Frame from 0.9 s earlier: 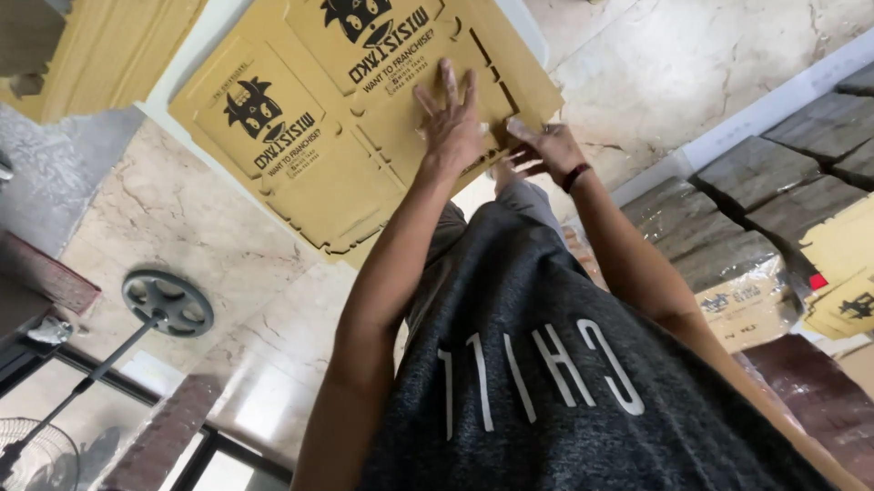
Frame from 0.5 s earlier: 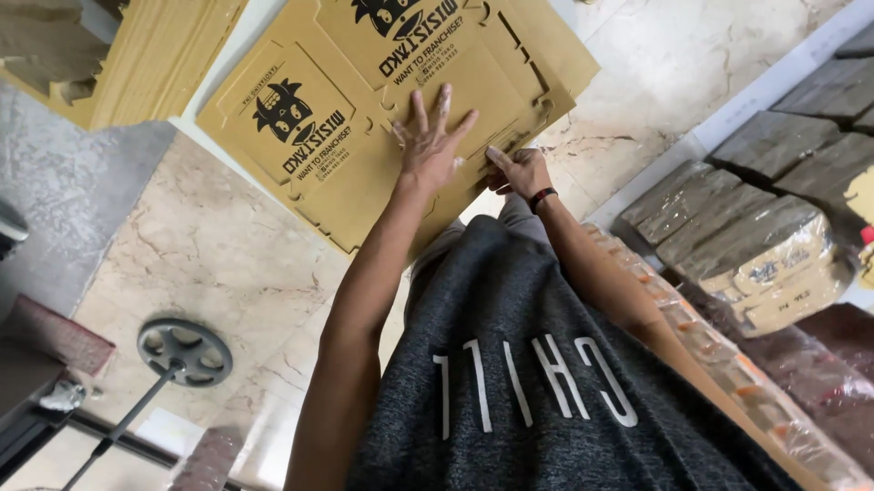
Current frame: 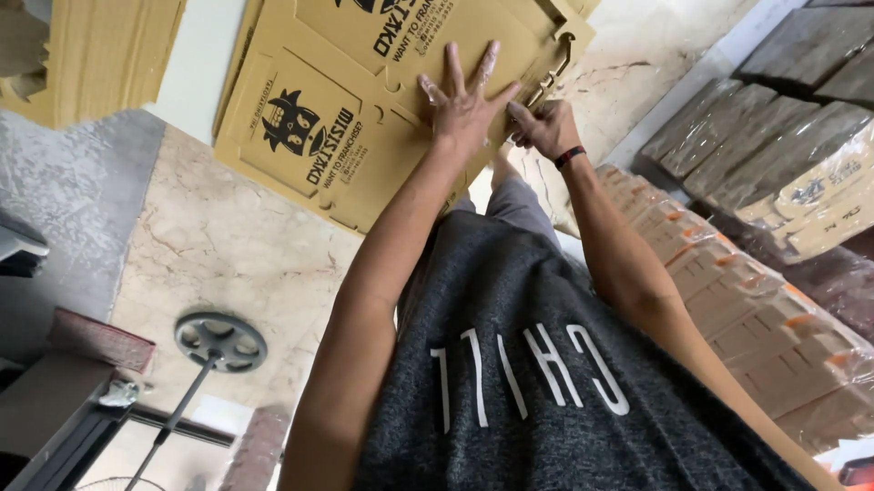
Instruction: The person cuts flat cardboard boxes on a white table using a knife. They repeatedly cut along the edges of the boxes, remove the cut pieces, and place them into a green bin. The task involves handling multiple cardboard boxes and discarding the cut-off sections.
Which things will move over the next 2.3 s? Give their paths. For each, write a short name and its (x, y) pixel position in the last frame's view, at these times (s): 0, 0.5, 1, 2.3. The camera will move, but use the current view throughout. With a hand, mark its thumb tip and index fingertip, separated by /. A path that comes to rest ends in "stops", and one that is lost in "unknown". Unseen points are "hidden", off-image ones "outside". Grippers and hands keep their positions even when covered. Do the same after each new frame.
cardboard edge strip: (519, 120) (502, 139) (481, 171) (480, 160)
left hand: (461, 119)/(519, 86) (454, 112)/(516, 81) (466, 128)/(510, 65) (442, 88)/(513, 44)
right hand: (507, 107)/(515, 137) (500, 148)/(498, 152) (474, 152)/(484, 174) (483, 125)/(501, 163)

